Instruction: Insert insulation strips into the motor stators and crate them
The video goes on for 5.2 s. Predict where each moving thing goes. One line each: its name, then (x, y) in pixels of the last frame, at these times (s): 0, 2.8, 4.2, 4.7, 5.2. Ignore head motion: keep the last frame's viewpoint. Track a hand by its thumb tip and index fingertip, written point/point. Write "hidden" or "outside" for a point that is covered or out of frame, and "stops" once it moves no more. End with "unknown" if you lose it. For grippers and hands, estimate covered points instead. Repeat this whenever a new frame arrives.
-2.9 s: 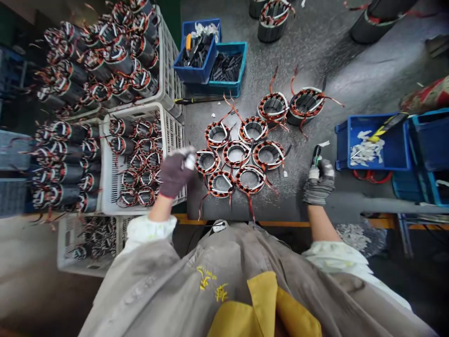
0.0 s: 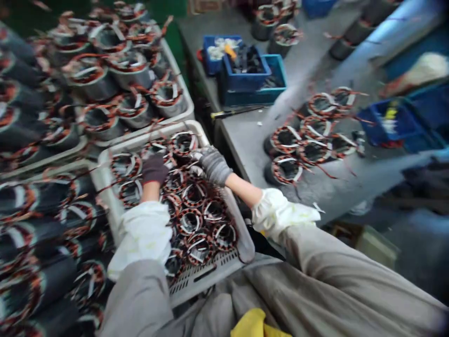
copper-wound motor stator: hidden (313, 150) hidden (180, 230) (164, 217)
copper-wound motor stator: hidden (304, 159) (309, 202) (221, 212) (195, 204)
left hand: (175, 163)/(166, 156) (251, 187)/(248, 180) unknown
right hand: (201, 166)/(198, 157) (296, 164)/(303, 158) (329, 186)/(302, 187) (215, 220)/(217, 216) (209, 216)/(200, 206)

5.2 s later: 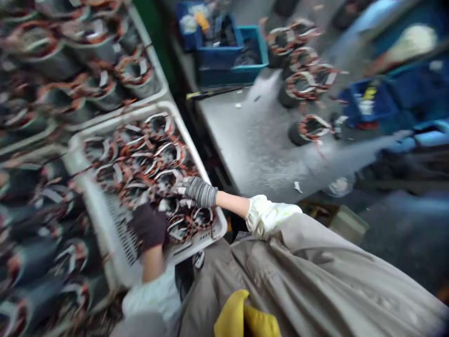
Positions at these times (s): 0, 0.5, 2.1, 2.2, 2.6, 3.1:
copper-wound motor stator: (314, 127) (314, 121) (240, 188) (234, 202) (191, 239) (143, 219)
copper-wound motor stator: (299, 133) hidden (296, 170) (303, 170) (251, 197) (182, 209)
left hand: (167, 199)/(159, 200) (312, 136)/(317, 128) (248, 197)/(237, 188) (242, 208)/(229, 197) (197, 248)/(188, 241) (155, 230)/(155, 222)
right hand: (184, 197)/(176, 188) (348, 141)/(341, 136) (316, 164)/(297, 166) (323, 162)/(297, 162) (268, 182)/(245, 187) (180, 233)/(183, 221)

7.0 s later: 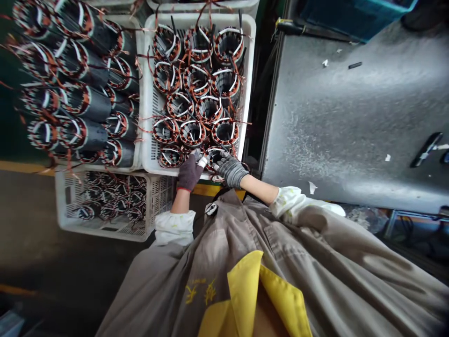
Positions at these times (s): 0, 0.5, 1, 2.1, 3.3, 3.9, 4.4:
copper-wound motor stator: hidden hidden hidden outside (337, 130) (350, 127) (347, 128)
copper-wound motor stator: hidden hidden hidden outside (378, 124) (378, 122) (384, 121)
left hand: (202, 158)/(198, 152) (211, 162)/(206, 160) (208, 162)/(203, 158) (296, 126)/(290, 116) (330, 109)/(325, 83) (343, 123)/(333, 119) (342, 130)/(336, 126)
right hand: (213, 178)/(210, 165) (218, 183)/(213, 171) (306, 179)/(300, 169) outside (353, 127)/(358, 121) (368, 127)/(357, 125) (378, 126)/(362, 126)

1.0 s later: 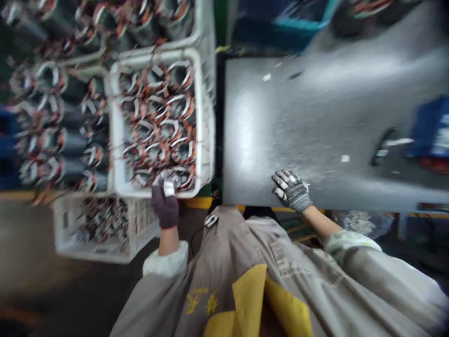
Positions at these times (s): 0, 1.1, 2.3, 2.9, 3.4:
copper-wound motor stator: hidden (348, 4) (289, 141) (297, 138) (295, 139)
copper-wound motor stator: hidden outside (328, 130) (328, 129) (331, 128)
left hand: (165, 186)/(165, 181) (255, 140)/(250, 131) (269, 126)/(258, 104) (284, 136)/(280, 132) (287, 142)/(286, 137)
right hand: (275, 188)/(271, 179) outside (301, 137)/(310, 129) (315, 135)/(310, 132) (322, 133)/(314, 134)

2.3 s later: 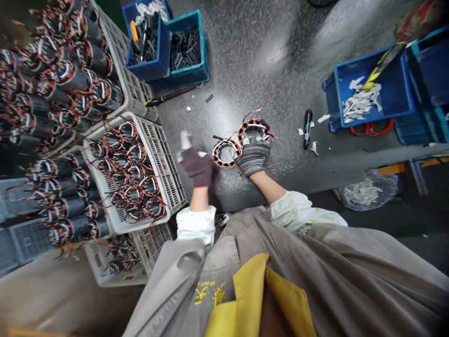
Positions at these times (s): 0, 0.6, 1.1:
left hand: (198, 152)/(183, 138) (212, 157)/(214, 150) (218, 159)/(222, 152)
right hand: (232, 148)/(243, 137) (242, 144)/(244, 139) (244, 142)/(246, 140)

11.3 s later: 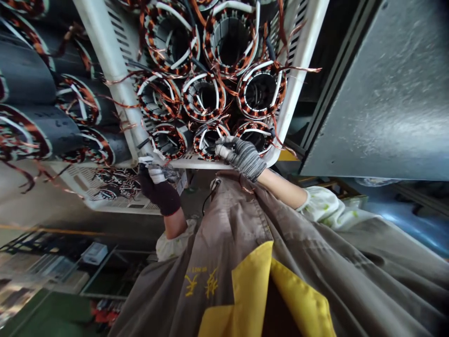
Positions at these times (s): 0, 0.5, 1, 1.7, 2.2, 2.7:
black marker with green label: (223, 145) (195, 145) (185, 146) (251, 184) hidden hidden
black marker cap: hidden hidden hidden hidden (402, 163) outside
right hand: (210, 150)/(215, 147) (189, 145)/(196, 141) (171, 151)/(178, 149) (255, 169)/(259, 163) unknown

